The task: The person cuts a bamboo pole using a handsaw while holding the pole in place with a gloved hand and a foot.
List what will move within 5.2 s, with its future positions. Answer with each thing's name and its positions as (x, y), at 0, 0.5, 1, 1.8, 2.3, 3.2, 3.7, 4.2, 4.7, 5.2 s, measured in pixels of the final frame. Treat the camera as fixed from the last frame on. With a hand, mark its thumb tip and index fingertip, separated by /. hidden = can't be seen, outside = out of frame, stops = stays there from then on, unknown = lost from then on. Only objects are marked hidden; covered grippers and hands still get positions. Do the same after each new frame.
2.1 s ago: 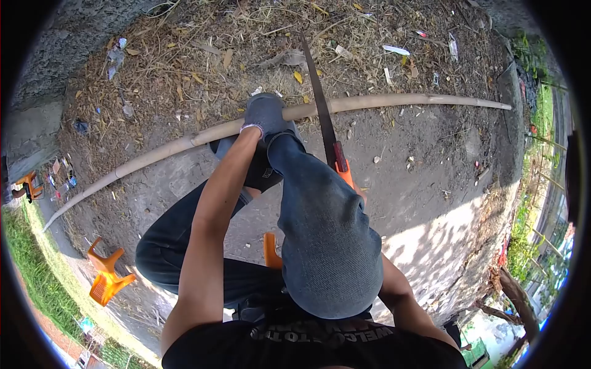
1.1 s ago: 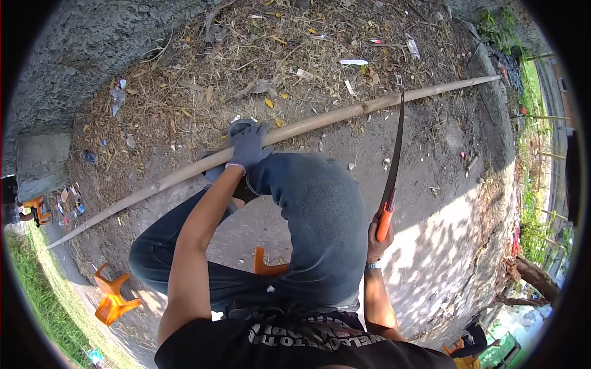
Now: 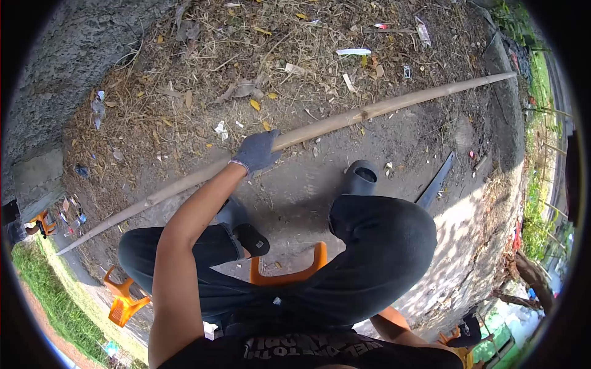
long bamboo pole: (284, 140) (303, 135) (324, 127) (323, 130) (329, 84) (354, 80) (352, 85) (345, 98) stops
handsaw with orange handle: (431, 190) (431, 190) (431, 190) (431, 190) (431, 190) (431, 190) (489, 182) (386, 101) (388, 104) (388, 106)
orange plastic stool: (289, 276) (336, 257) (360, 247) (351, 244) stops
left hand: (281, 152)/(274, 134) (283, 152)/(275, 138) (328, 136)/(315, 119) (328, 141)/(315, 120) (321, 93)/(315, 84) (370, 88)/(351, 80) (347, 92)/(341, 81) (377, 103)/(356, 99) (363, 92)/(357, 87) (364, 94)/(357, 89)
right hand: (403, 241)/(416, 238) (425, 263)/(437, 257) (447, 253)/(457, 245) (431, 250)/(441, 242) (429, 251)/(437, 244) (433, 245)/(441, 237) (475, 212)/(483, 196) (421, 138)/(418, 137) (409, 143)/(409, 145) (409, 146)/(409, 147)

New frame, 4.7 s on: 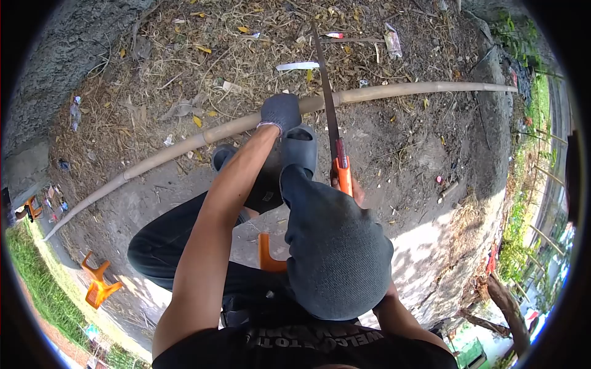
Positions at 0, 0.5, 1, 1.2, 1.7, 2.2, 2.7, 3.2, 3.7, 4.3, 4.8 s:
handsaw with orange handle: (332, 125) (333, 126) (331, 123) (331, 124) (331, 123) (334, 144) (337, 149) (330, 109) (329, 119) (332, 136) (335, 154)
right hand: (333, 176)/(336, 177) (334, 179)/(338, 178) (332, 181)/(337, 183) (331, 181)/(336, 183) (333, 181)/(336, 180) (329, 227)/(329, 225) (334, 212)/(332, 210) (337, 160)/(339, 160) (331, 168)/(334, 167) (331, 196)/(336, 189) (337, 211)/(341, 204)

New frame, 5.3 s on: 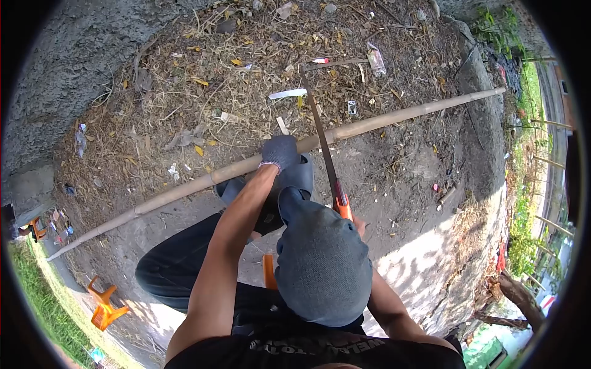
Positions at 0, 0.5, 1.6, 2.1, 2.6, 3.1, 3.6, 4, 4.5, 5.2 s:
handsaw with orange handle: (331, 168) (328, 150) (330, 181) (333, 187) (333, 186) (336, 196) (326, 159) (335, 197) (355, 149) (330, 177)
right hand: (335, 215)/(337, 211) (338, 208)/(339, 203) (337, 237)/(340, 227) (341, 238)/(341, 233) (339, 237)/(338, 231) (344, 249)/(345, 247) (331, 204)/(332, 201) (340, 249)/(341, 245) (358, 209)/(359, 206) (339, 231)/(341, 231)

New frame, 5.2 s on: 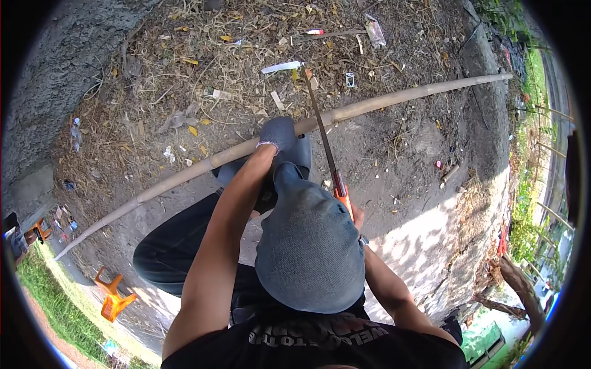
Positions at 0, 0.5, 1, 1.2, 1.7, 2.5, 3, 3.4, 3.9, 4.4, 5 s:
long bamboo pole: (274, 137) (273, 131) (275, 136) (275, 135) (274, 137) (275, 138) (276, 141) (276, 141) (279, 145) (277, 150) (278, 127)
handsaw with orange handle: (328, 152) (321, 124) (336, 141) (329, 145) (335, 177) (332, 141) (331, 142) (330, 155) (322, 120) (348, 145) (342, 148)
left hand: (294, 134)/(290, 128) (297, 132)/(291, 125) (294, 132)/(289, 127) (294, 134)/(290, 127) (296, 134)/(289, 127) (295, 135)/(289, 126) (296, 139)/(295, 129) (298, 138)/(299, 129) (300, 140)/(298, 134) (304, 150)/(301, 146) (299, 123)/(289, 114)
right hand: (338, 209)/(340, 208) (329, 168)/(330, 164) (346, 199)/(347, 197) (337, 197)/(339, 196) (344, 240)/(347, 239) (349, 194)/(348, 191) (343, 195)/(346, 192) (340, 210)/(342, 208) (332, 164)/(334, 160) (367, 204)/(364, 204) (355, 203)/(354, 197)

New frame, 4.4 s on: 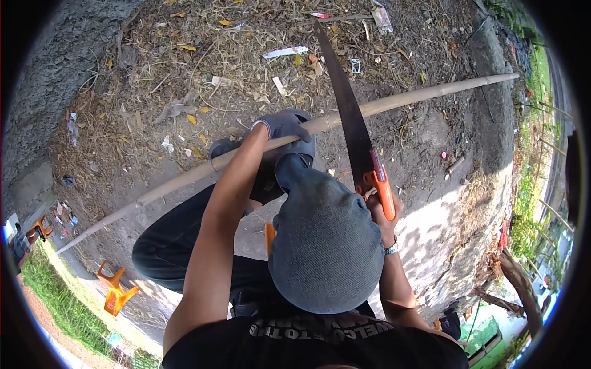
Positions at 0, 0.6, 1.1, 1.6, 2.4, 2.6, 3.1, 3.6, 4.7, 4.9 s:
long bamboo pole: (280, 138) (281, 114) (282, 124) stops
handsaw with orange handle: (356, 134) (349, 137) (342, 139) (333, 137) (333, 145) (334, 145) (332, 144) (328, 122) (329, 128) (333, 163)
left hand: (308, 139)/(305, 134) (303, 110)/(293, 101) (300, 118)/(295, 111) stops
right hand: (375, 196)/(372, 197) (361, 194)/(361, 189) (350, 195)/(350, 189) (335, 197)/(340, 193) (334, 208)/(342, 195) (334, 210)/(342, 195) (329, 209)/(339, 197) (330, 178)/(333, 176) (329, 184)/(331, 180) (335, 211)/(334, 206)

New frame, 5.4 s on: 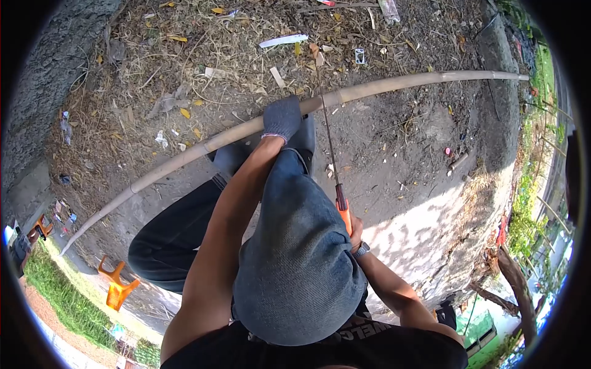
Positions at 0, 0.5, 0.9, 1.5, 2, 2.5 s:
handsaw with orange handle: (333, 161) (336, 167) (333, 146) (335, 165) stops

